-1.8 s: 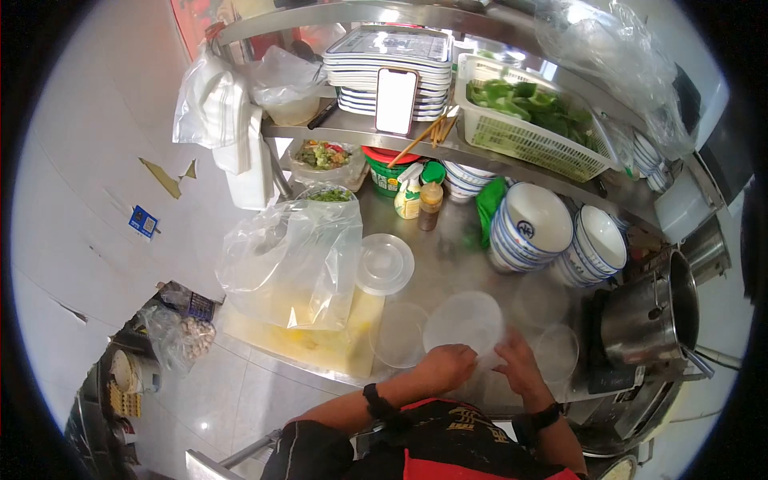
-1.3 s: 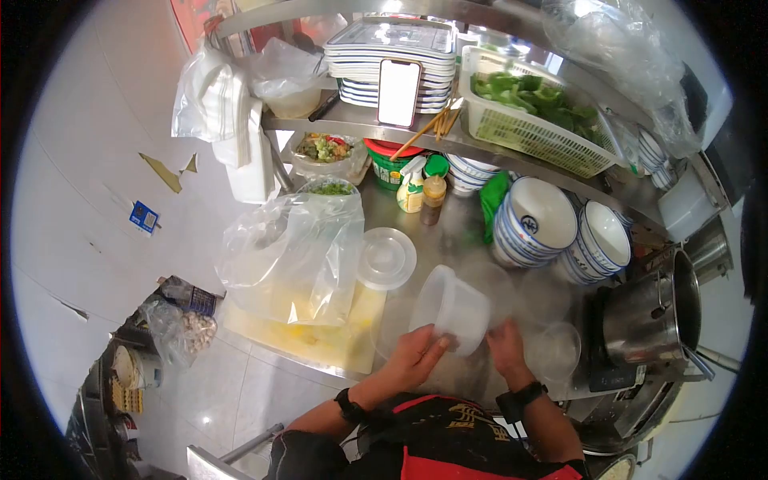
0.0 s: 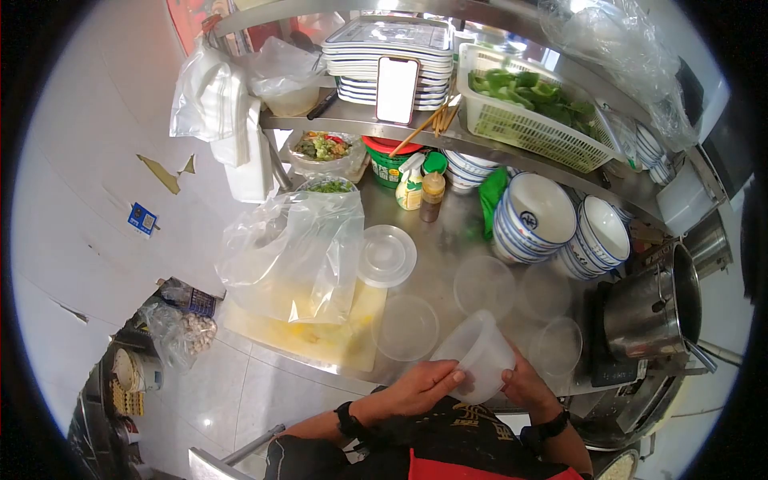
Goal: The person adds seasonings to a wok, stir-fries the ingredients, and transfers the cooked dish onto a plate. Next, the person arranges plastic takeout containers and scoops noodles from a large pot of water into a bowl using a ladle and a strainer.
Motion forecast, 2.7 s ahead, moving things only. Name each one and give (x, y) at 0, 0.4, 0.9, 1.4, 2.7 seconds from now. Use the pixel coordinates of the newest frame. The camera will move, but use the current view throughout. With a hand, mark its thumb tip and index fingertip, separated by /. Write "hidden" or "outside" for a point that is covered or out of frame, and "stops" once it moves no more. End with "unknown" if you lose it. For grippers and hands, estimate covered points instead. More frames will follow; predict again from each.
stack of translucent plastic takeout containers: (476, 356) (477, 356) (477, 358) (484, 359) (494, 382)
left hand: (462, 372)/(464, 378) (461, 370)/(463, 377) (462, 371)/(464, 377) (468, 373)/(466, 380) (476, 433)/(478, 424)
right hand: (508, 369)/(492, 333) (508, 368)/(492, 334) (507, 370)/(494, 337) (515, 375)/(502, 340) (530, 381)/(515, 371)

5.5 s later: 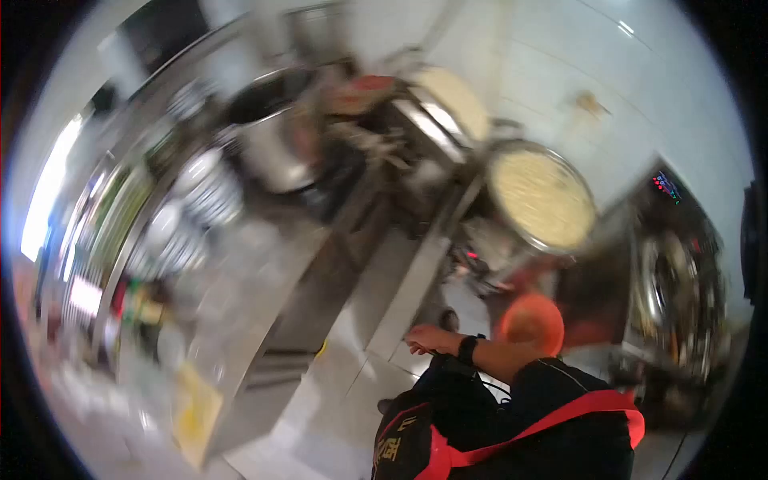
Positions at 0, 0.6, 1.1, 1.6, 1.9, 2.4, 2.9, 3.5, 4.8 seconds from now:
wire mesh strainer with wooden handle: hidden (532, 319) (539, 307) (556, 318) (565, 319) (565, 320) (581, 321) (576, 336) (546, 186)
long-handled steel ladle: hidden (522, 359) (514, 349) (505, 340) (513, 324) (523, 298) (523, 322) (553, 329) (548, 140)

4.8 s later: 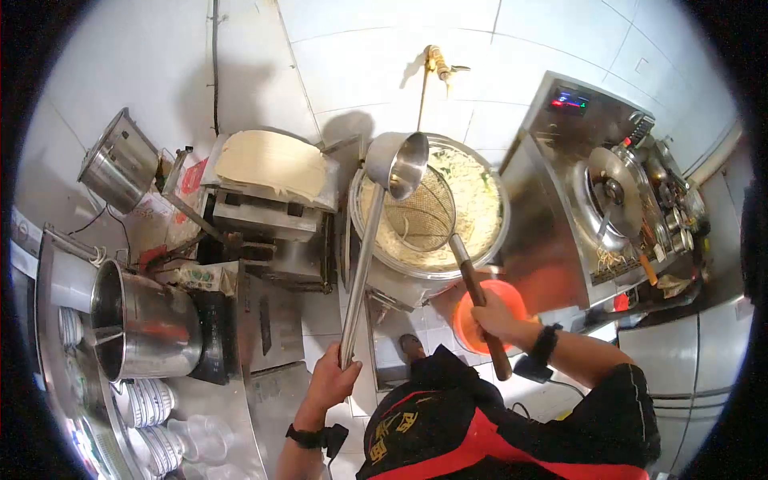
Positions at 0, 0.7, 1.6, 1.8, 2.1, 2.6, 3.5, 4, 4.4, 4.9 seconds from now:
wire mesh strainer with wooden handle: (422, 212) (422, 194) (451, 176) (453, 165) (415, 167) (446, 168) (423, 207) (471, 174) (501, 176) (568, 178)
long-handled steel ladle: (395, 167) (392, 158) (377, 157) (372, 150) (365, 149) (364, 157) (368, 174) (382, 185) (413, 184) (421, 189)
left hand: (359, 362)/(348, 354) (357, 353)/(344, 346) (355, 352)/(343, 348) (353, 350)/(341, 345) (350, 350)/(338, 345) (349, 353)/(337, 350) (352, 366)/(342, 363) (371, 357)/(361, 357) (393, 346)/(384, 346) (385, 352)/(380, 351)
right hand: (471, 306)/(473, 301) (445, 276)/(446, 277) (474, 266)/(477, 260) (475, 259)/(483, 249) (440, 263)/(445, 253) (467, 256)/(473, 244) (479, 298)/(478, 290) (498, 286)/(501, 279) (511, 292)/(515, 285) (557, 296)/(559, 295)

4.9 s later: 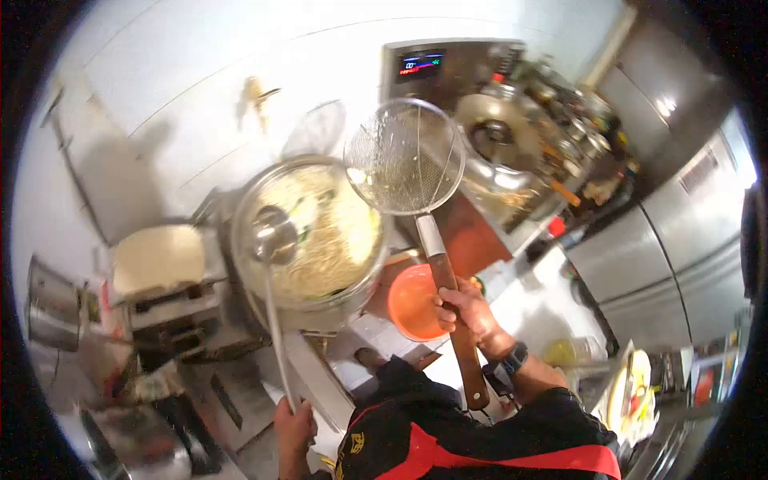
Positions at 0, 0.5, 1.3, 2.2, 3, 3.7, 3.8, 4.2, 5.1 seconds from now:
wire mesh strainer with wooden handle: (406, 158) (543, 179) (309, 253) (291, 229) (285, 232) (282, 224) (280, 215) (298, 237) (303, 187)
long-handled steel ladle: (270, 236) (280, 225) (201, 245) (197, 253) (203, 258) (209, 256) (205, 254) (215, 239) (276, 238)
portion of cooked noodles: hidden hidden hidden (269, 236) (263, 234) (266, 226) (260, 225) (284, 243) (274, 231)
left hand: (307, 400)/(303, 400) (300, 396)/(296, 397) (281, 430)/(277, 427) (288, 432)/(283, 432) (296, 435)/(291, 436) (293, 429)/(289, 430) (289, 426)/(284, 427) (274, 403)/(265, 405) (298, 372)/(298, 376)
right hand: (443, 287)/(446, 285) (530, 273)/(538, 267) (411, 312)/(413, 301) (333, 300)/(337, 302) (316, 290)/(321, 297) (321, 285)/(328, 293) (327, 290)/(335, 299) (341, 292)/(346, 297) (391, 268)/(391, 262)

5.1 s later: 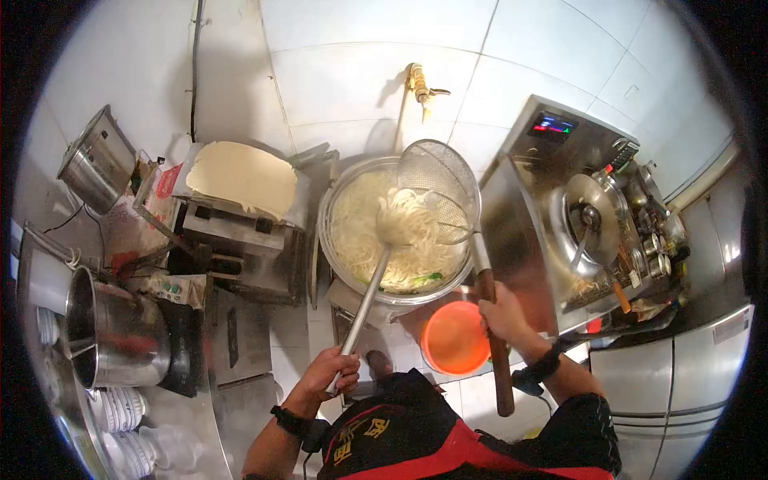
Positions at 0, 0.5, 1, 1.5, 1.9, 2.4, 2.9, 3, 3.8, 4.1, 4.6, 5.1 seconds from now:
wire mesh strainer with wooden handle: (440, 192) (466, 213) (436, 234) (449, 250) (512, 288) (475, 353) (512, 330) (515, 315) (380, 245) (380, 224) (393, 217) (397, 206)
long-handled steel ladle: (398, 224) (393, 199) (420, 174) (416, 193) (399, 193) (426, 227) (413, 217) (401, 211) (318, 195) (313, 193) (330, 185) (321, 193)
portion of cooked noodles: (408, 218) (408, 197) (437, 181) (454, 251) (518, 289) (478, 352) (458, 346) (458, 346) hidden hidden hidden hidden
portion of cooked noodles with greens: hidden hidden hidden hidden hidden hidden hidden hidden hidden (371, 221) (384, 212) (387, 196)
left hand: (356, 353)/(353, 356) (340, 372)/(340, 365) (349, 371)/(343, 363) (330, 369)/(319, 356) (337, 376)/(333, 372) (344, 396)/(340, 390) (335, 401)/(329, 394) (332, 401)/(327, 393) (319, 414)/(311, 410) (317, 405)/(308, 403) (322, 397)/(311, 396) (315, 402)/(307, 397)
right hand: (483, 299)/(484, 294) (478, 313)/(481, 308) (444, 316)/(446, 316) (452, 338)/(450, 337) (500, 391)/(499, 390) (460, 385)/(459, 387) (487, 402)/(496, 394) (490, 405)/(498, 397) (410, 309)/(413, 312) (396, 288)/(399, 291) (396, 275)/(401, 280) (400, 270)/(402, 278)

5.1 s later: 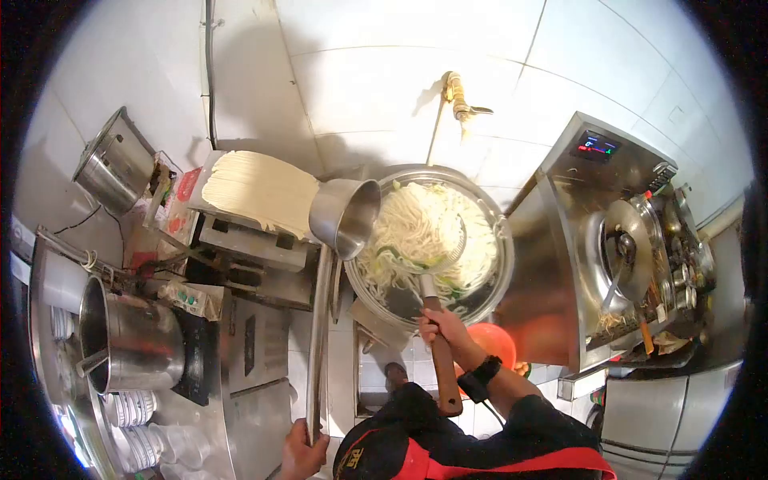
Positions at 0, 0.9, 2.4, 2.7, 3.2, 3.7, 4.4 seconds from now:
wire mesh strainer with wooden handle: (427, 238) (434, 273) (482, 288) (485, 285) (495, 299) (526, 329) (501, 389)
long-handled steel ladle: (344, 217) (352, 229) (335, 277) (331, 281) (345, 283) (358, 285) (404, 309)
portion of cooked noodles with greens: (416, 226) (422, 266) (474, 275) (478, 273) (488, 288) (524, 319) (499, 387)
right hand: (425, 307)/(426, 316) (443, 342)/(443, 347) (538, 395)/(512, 396) (538, 385)/(521, 392) (542, 400)/(530, 413) (556, 441)/(545, 452) (484, 425)/(481, 427)

